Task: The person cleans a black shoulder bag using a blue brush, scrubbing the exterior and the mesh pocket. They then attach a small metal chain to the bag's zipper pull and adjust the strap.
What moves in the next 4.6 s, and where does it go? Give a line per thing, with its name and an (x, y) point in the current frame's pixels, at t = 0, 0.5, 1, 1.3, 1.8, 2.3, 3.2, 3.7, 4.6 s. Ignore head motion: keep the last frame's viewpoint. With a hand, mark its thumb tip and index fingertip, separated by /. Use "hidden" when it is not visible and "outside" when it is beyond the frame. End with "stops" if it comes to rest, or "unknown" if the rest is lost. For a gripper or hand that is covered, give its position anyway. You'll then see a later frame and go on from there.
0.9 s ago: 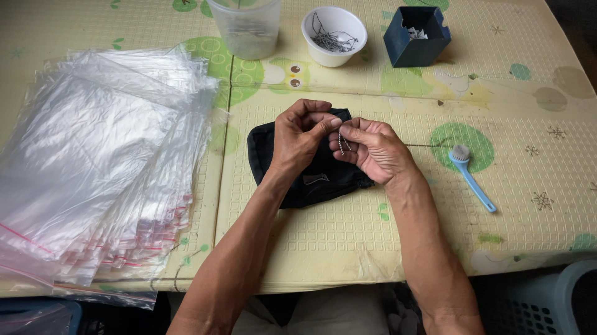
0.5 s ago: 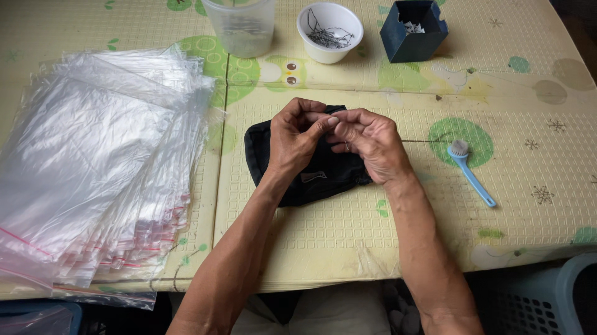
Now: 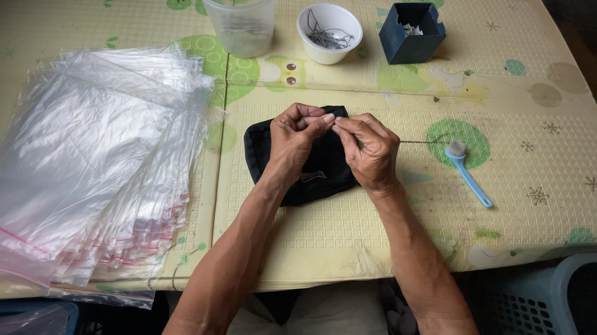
small metal chain: (335, 121) (340, 126) (343, 129) (337, 127) (340, 130) (397, 157) (374, 173) (369, 176) (362, 175)
left hand: (333, 115)/(324, 113) (337, 121)/(322, 108) (334, 123)/(327, 110) (336, 124)/(329, 114) (338, 127)/(332, 117) (364, 186)/(367, 178) (365, 171)/(359, 166) (351, 166)/(354, 166) (355, 163)/(351, 166)
right hand: (335, 122)/(335, 122) (344, 124)/(343, 127) (334, 130)/(339, 117) (339, 130)/(338, 124) (345, 132)/(340, 132) (404, 152)/(399, 159) (387, 170)/(382, 174) (380, 171)/(377, 174) (369, 173)/(366, 176)

